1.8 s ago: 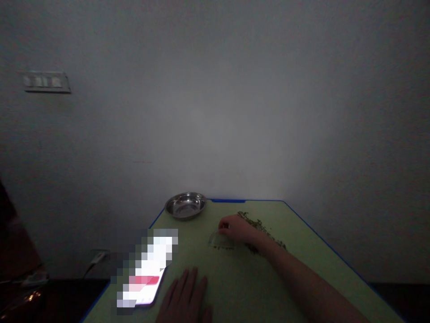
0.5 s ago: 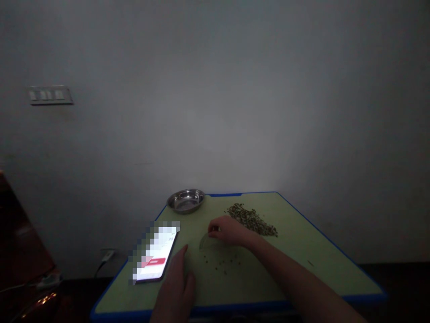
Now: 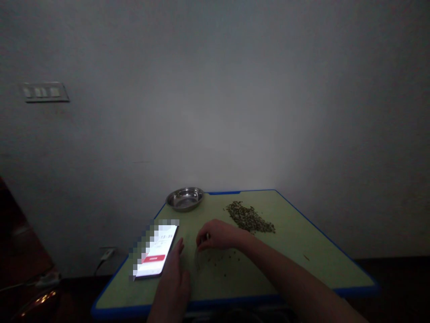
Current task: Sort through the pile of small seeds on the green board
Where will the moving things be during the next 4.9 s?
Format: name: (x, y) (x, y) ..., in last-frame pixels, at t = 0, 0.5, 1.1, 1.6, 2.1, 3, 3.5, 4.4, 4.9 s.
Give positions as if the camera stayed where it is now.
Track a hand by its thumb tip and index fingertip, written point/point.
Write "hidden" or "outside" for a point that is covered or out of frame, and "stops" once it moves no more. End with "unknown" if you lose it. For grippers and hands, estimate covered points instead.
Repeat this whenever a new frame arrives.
clear plastic protractor: (204, 254) (224, 262) (228, 256) (234, 279) (234, 283) (237, 282) (238, 281) (235, 276) (235, 274)
left hand: (180, 268)/(181, 243) (189, 270)/(194, 253) (192, 272)/(197, 257) (194, 271)/(198, 257) (194, 271)/(198, 257) (198, 257)/(200, 247) (201, 257)/(201, 246) (178, 227)/(165, 226) (184, 223)/(172, 216)
right hand: (199, 251)/(196, 249) (217, 257)/(213, 255) (224, 246)/(224, 245) (230, 267)/(228, 266) (233, 271)/(232, 270) (235, 269)/(233, 271) (237, 269)/(236, 271) (237, 266)/(236, 268) (237, 264)/(236, 266)

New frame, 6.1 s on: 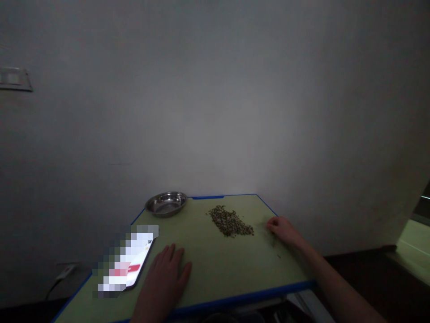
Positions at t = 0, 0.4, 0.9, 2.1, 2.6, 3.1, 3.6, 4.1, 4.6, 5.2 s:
clear plastic protractor: (268, 232) (247, 239) (245, 235) (240, 234) (238, 234) (235, 233) (229, 230) stops
pile of small seeds: (230, 223) (230, 223) (225, 225) (222, 223) stops
right hand: (268, 226)/(268, 230) (249, 233)/(249, 237) (245, 230)/(247, 235) (236, 229)/(237, 231) (233, 227)/(234, 230) (233, 227)/(234, 229) (229, 226)/(229, 228) stops

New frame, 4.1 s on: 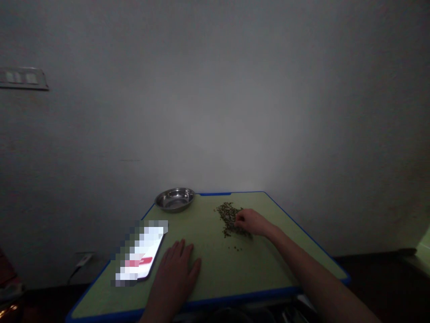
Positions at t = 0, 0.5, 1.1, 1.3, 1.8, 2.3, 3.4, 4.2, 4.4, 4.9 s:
clear plastic protractor: (239, 229) (239, 229) (238, 228) (235, 229) (226, 238) (242, 240) (213, 252) (245, 250) (243, 257) (247, 255)
right hand: (237, 224)/(238, 226) (236, 225)/(238, 227) (237, 222)/(238, 224) (233, 221)/(234, 223) (224, 230)/(225, 231) (239, 231)/(240, 234) (223, 250)/(220, 253) (244, 241)/(241, 244) (242, 249)/(240, 251) (246, 248)/(244, 251)

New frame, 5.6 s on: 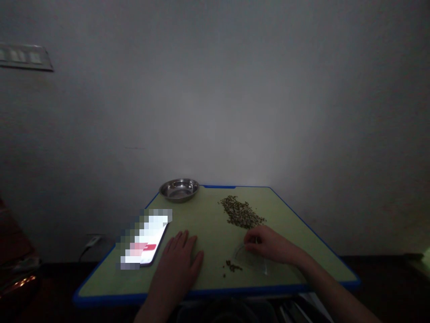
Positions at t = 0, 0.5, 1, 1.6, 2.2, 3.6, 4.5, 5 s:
clear plastic protractor: (249, 256) (243, 251) (241, 256) (238, 252) (247, 245) (231, 273) (234, 266) (269, 236)
right hand: (248, 247)/(246, 251) (243, 242)/(240, 245) (239, 246)/(237, 249) (237, 241)/(235, 244) (246, 235)/(246, 238) (228, 263)/(227, 265) (232, 257)/(234, 262) (270, 224)/(273, 235)

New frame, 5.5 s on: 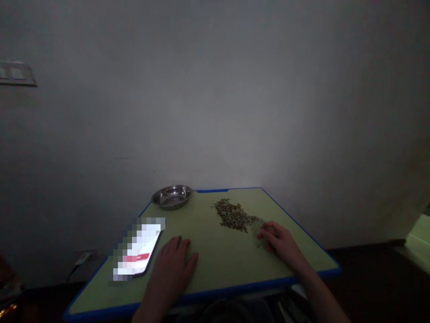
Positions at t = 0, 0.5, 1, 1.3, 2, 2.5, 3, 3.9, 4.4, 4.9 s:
clear plastic protractor: (259, 232) (260, 234) (259, 234) (258, 234) (236, 222) (242, 216) (252, 214) (238, 211) (253, 207) (241, 211)
right hand: (261, 230)/(262, 231) (261, 228)/(259, 231) (263, 232)/(258, 228) (262, 232)/(257, 229) (237, 217)/(236, 222) (244, 210)/(244, 213) (255, 209)/(255, 214) (238, 207)/(240, 211) (256, 202)/(257, 208) (243, 208)/(242, 209)

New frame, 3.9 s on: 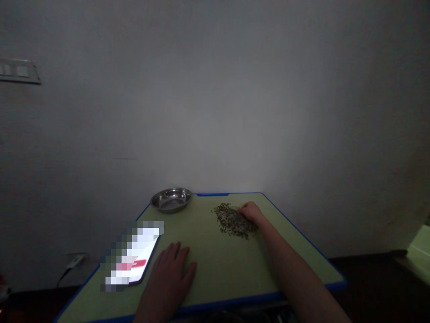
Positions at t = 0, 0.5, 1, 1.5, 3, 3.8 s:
clear plastic protractor: (239, 216) (254, 213) (242, 216) (245, 209) (245, 222) (235, 225)
right hand: (239, 212)/(241, 216) (257, 207)/(258, 213) (244, 214)/(243, 214) (246, 206)/(248, 211) (245, 217)/(252, 225) (235, 225)/(236, 229)

